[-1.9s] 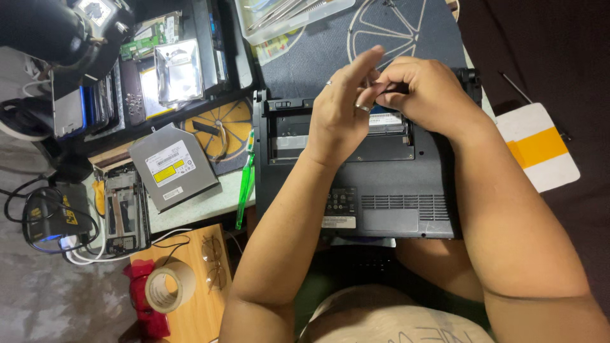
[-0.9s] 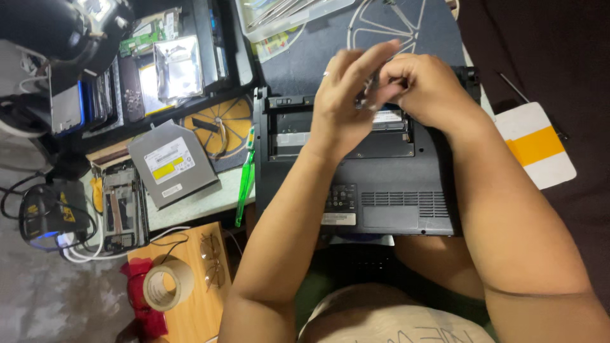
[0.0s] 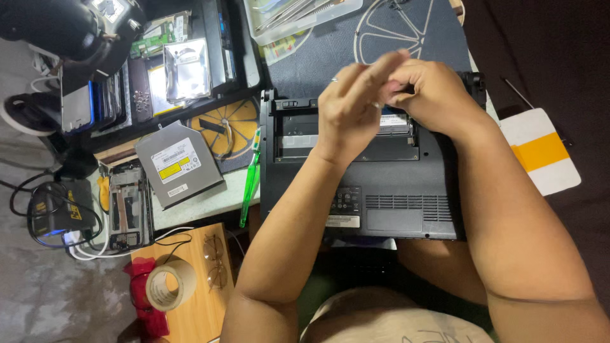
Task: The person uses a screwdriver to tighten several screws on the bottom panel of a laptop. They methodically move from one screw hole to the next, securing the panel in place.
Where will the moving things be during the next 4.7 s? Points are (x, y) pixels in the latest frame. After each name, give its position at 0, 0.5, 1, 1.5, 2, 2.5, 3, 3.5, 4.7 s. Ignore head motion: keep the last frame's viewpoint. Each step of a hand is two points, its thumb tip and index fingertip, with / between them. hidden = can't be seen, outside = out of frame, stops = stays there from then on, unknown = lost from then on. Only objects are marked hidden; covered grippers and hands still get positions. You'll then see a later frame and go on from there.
red-capped precision screwdriver: hidden hidden hidden hidden (309, 52) (328, 46) (327, 46) (308, 52) (346, 52)
left hand: (392, 80)/(396, 50) (389, 80)/(402, 48) (391, 71)/(401, 43) (382, 89)/(406, 50) (315, 52)/(279, 33) (332, 38)/(295, 13) (333, 39)/(296, 13) (311, 44)/(271, 29) (344, 39)/(301, 11)
right hand: (389, 99)/(382, 95) (392, 102)/(385, 98) (389, 96)/(386, 94) (390, 93)/(389, 88) (418, 18)/(412, 13) outside outside (477, 22)/(477, 29) (410, 79)/(410, 80)

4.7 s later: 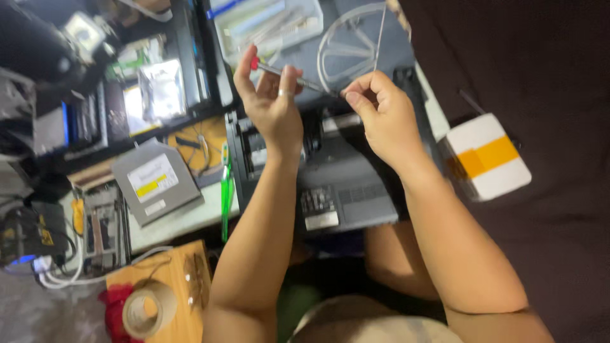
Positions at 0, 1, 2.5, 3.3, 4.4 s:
red-capped precision screwdriver: (294, 77) (314, 54) (321, 56) (350, 49) (410, 65)
tiny black screw: (341, 93) (359, 78) (365, 81) hidden hidden
left hand: (290, 66)/(250, 43) (324, 49)/(280, 23) (333, 51)/(287, 25) (361, 57)/(320, 18) (396, 84)/(426, 50)
right hand: (352, 98)/(352, 98) (366, 78)/(365, 77) (369, 80)/(367, 79) (396, 90)/(387, 79) (404, 95)/(404, 88)

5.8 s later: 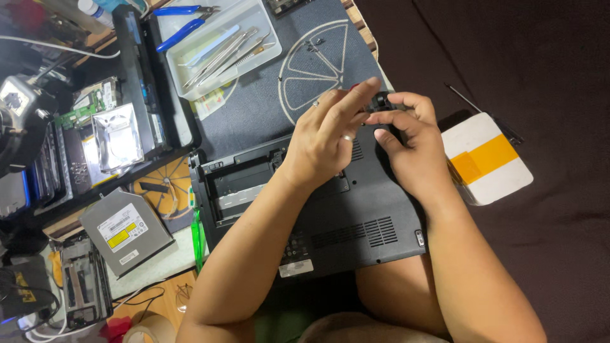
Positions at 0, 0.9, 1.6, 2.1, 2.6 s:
red-capped precision screwdriver: (358, 92) hidden hidden hidden (348, 104)
left hand: (361, 114)/(370, 74) (368, 119)/(372, 84) (370, 118)/(379, 86) (378, 117)/(382, 83) (361, 108)/(351, 75)

